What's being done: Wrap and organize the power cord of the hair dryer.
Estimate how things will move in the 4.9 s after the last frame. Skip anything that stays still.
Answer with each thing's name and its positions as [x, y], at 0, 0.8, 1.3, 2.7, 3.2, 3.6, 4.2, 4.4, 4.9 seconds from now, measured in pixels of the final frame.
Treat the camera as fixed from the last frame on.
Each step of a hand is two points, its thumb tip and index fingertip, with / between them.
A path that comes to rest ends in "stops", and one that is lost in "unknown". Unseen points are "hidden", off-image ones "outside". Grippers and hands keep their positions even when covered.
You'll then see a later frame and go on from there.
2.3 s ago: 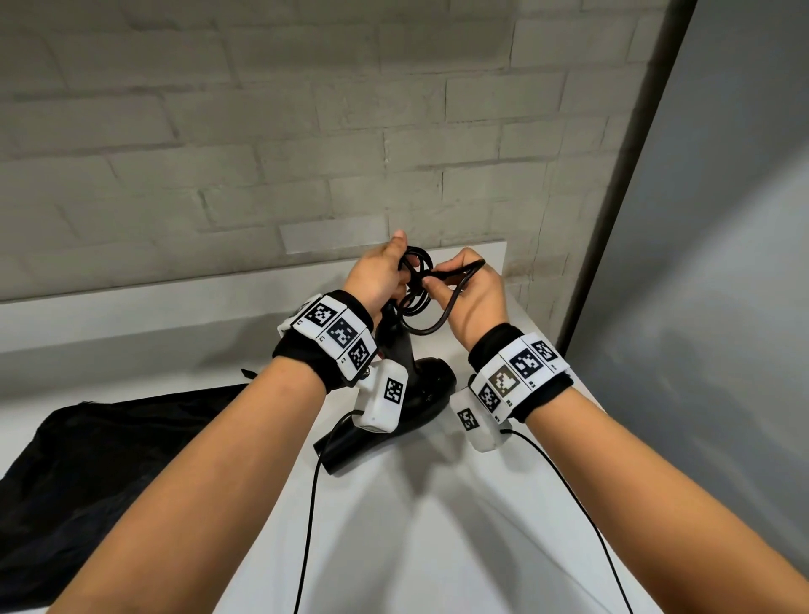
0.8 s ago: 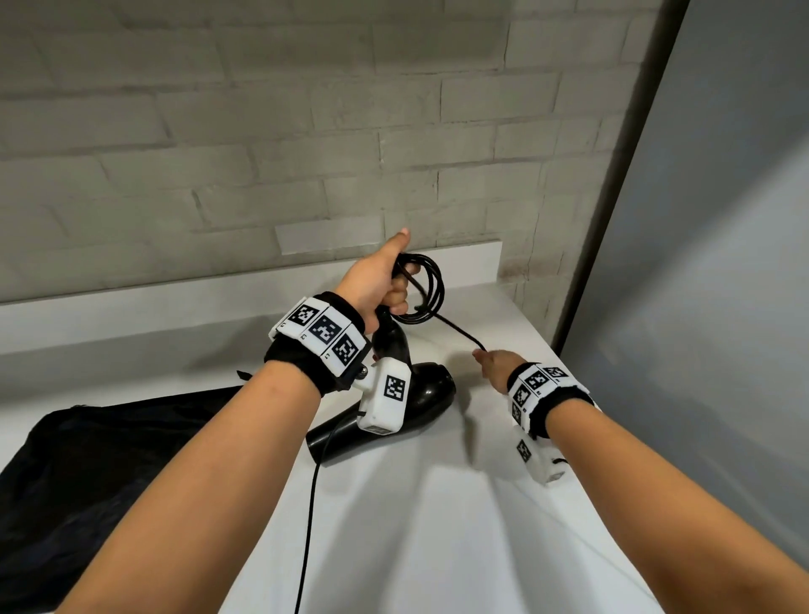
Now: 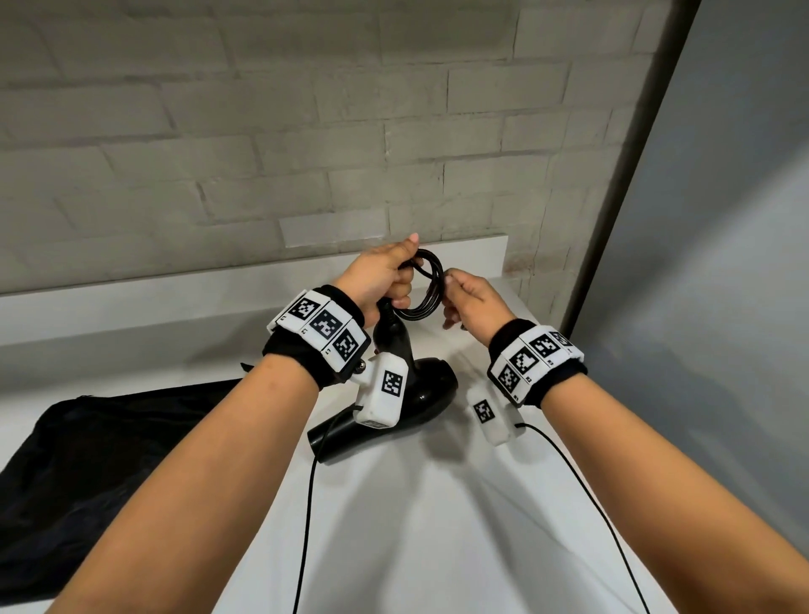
left hand: [416, 234]/[419, 261] [424, 233]/[436, 275] [422, 239]/[421, 264] [400, 234]/[409, 261] [403, 229]/[408, 259] [398, 230]/[401, 255] [417, 236]/[422, 258] [418, 235]/[422, 261] [409, 233]/[416, 270]
right hand: [445, 282]/[439, 299] [440, 230]/[435, 247] [426, 268]/[423, 274] [474, 309]/[466, 304] [443, 256]/[442, 246] [423, 272]/[439, 269] [423, 276]/[448, 262] [421, 282]/[416, 257] [463, 333]/[467, 353]

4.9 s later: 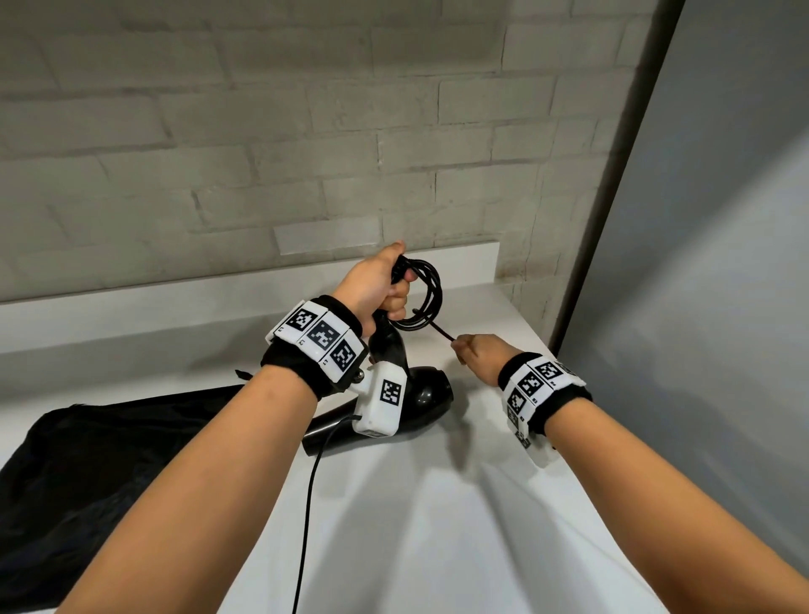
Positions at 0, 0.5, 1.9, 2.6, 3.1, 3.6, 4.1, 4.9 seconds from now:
coiled black power cord with plug: [417, 294] [416, 302] [410, 296] [409, 290] [408, 279] [408, 280] [406, 282] [415, 286]
left hand: [402, 241]/[409, 276] [415, 256]/[403, 275] [401, 237]/[408, 272] [398, 241]/[395, 266] [389, 239]/[401, 265] [390, 237]/[397, 257] [394, 236]/[401, 254] [400, 243]/[409, 274]
right hand: [456, 338]/[460, 357] [451, 347]/[445, 342] [411, 268]/[407, 275] [469, 327]/[461, 333] [475, 264]/[473, 263] [426, 272]/[421, 272] [413, 283]/[413, 283] [407, 284]/[400, 255]

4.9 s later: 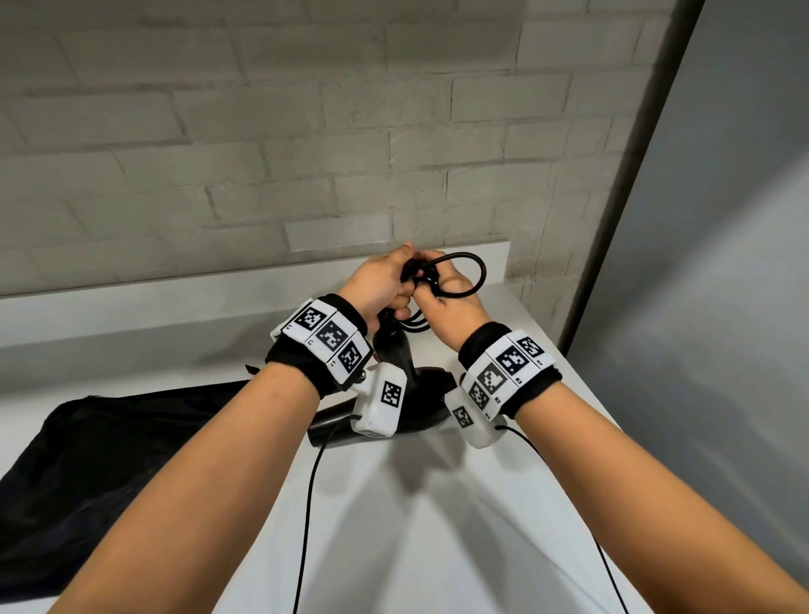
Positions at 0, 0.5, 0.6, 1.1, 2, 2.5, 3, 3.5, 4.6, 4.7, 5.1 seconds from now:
coiled black power cord with plug: [427, 285] [427, 290] [426, 291] [416, 292] [427, 314] [428, 303] [415, 293] [415, 287] [423, 291] [421, 288] [417, 299]
left hand: [413, 241]/[421, 272] [409, 241]/[417, 272] [410, 241]/[418, 272] [404, 242]/[410, 269] [434, 265]/[425, 280] [427, 246]/[432, 277] [405, 241]/[410, 260] [404, 240]/[399, 257] [417, 252]/[424, 261] [413, 250]/[422, 260] [409, 241]/[424, 261]
right hand: [420, 282]/[412, 253] [433, 317]/[414, 283] [427, 307]/[415, 290] [457, 318]/[445, 313] [441, 289]/[430, 303] [439, 241]/[434, 252] [445, 286]/[436, 282] [474, 308]/[462, 309] [421, 297]/[432, 258] [417, 301]/[408, 262] [463, 326]/[458, 345]

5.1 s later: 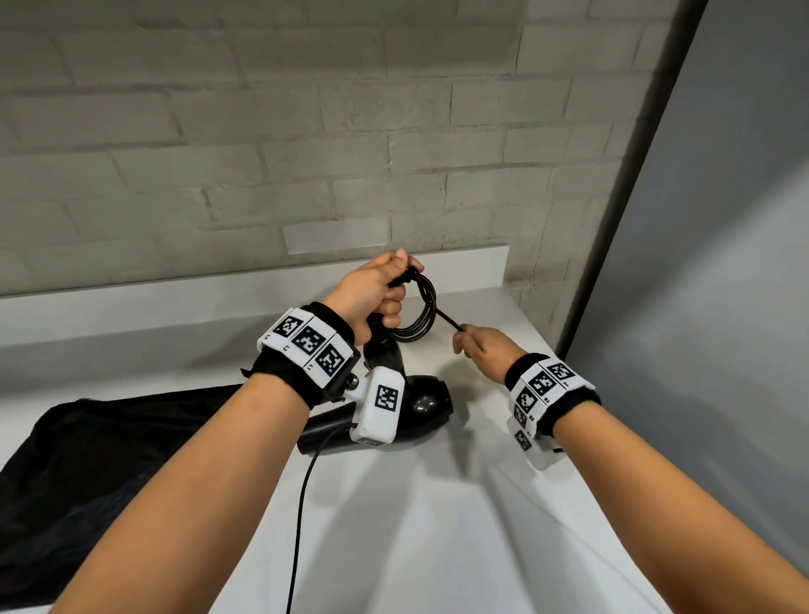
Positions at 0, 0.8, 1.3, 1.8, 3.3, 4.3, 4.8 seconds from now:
left hand: [404, 246]/[419, 267] [424, 273]/[431, 283] [423, 255]/[423, 277] [400, 249]/[419, 264] [392, 245]/[412, 257] [406, 249]/[418, 268] [395, 244]/[406, 264]
right hand: [459, 331]/[454, 350] [442, 301]/[426, 307] [443, 245]/[439, 263] [411, 287]/[400, 265] [419, 286]/[424, 288] [409, 297]/[406, 275] [427, 318]/[430, 329]

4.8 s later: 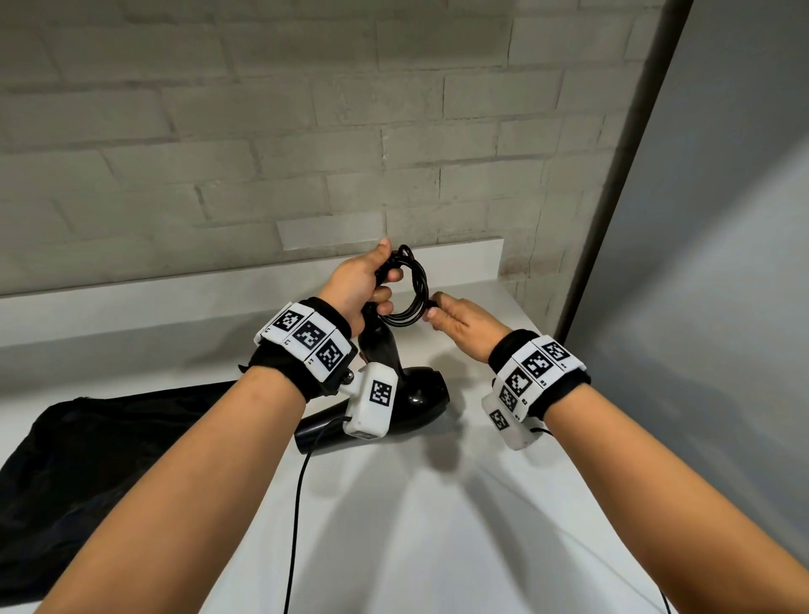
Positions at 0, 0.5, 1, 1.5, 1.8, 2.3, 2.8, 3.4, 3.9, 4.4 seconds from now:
coiled black power cord with plug: [403, 287] [406, 293] [406, 296] [405, 298] [409, 306] [411, 302] [396, 289] [395, 280] [397, 283] [400, 286]
left hand: [389, 237]/[400, 257] [392, 243]/[407, 260] [392, 248]/[402, 268] [414, 266]/[410, 264] [414, 259]/[414, 269] [416, 252]/[422, 268] [391, 245]/[401, 252] [383, 241]/[396, 255] [389, 240]/[402, 257] [395, 240]/[405, 260]
right hand: [422, 310]/[425, 321] [433, 264]/[414, 257] [404, 276]/[410, 274] [416, 281]/[406, 301] [425, 293]/[419, 307] [425, 235]/[426, 239] [409, 278]/[399, 267] [402, 278]/[403, 260] [392, 286]/[405, 270] [392, 291]/[388, 268]

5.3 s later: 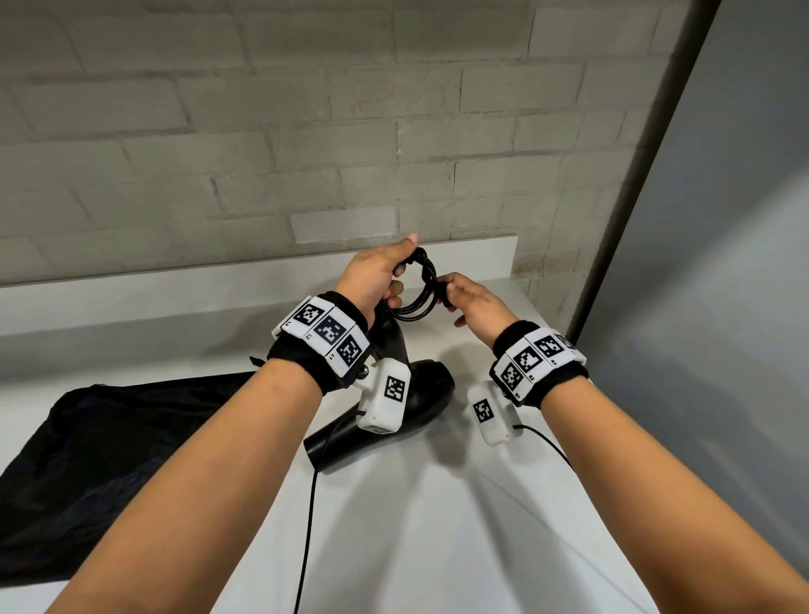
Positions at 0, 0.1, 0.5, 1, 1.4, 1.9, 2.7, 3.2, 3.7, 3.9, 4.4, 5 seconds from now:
left hand: [418, 235]/[413, 255] [428, 243]/[421, 254] [419, 257]/[428, 259] [430, 257]/[433, 258] [435, 258]/[435, 271] [421, 252]/[426, 256] [405, 250]/[417, 249] [415, 253]/[422, 251] [416, 249]/[427, 245] [428, 257]/[428, 242] [427, 263]/[427, 238] [403, 245]/[415, 237]
right hand: [447, 285]/[428, 286] [447, 285]/[429, 285] [431, 292]/[417, 290] [450, 241]/[439, 236] [457, 241]/[444, 237] [488, 205]/[464, 202] [426, 269]/[419, 240] [439, 257]/[439, 261] [421, 276]/[425, 261] [421, 274]/[425, 259] [424, 287]/[423, 252] [421, 411]/[405, 354]

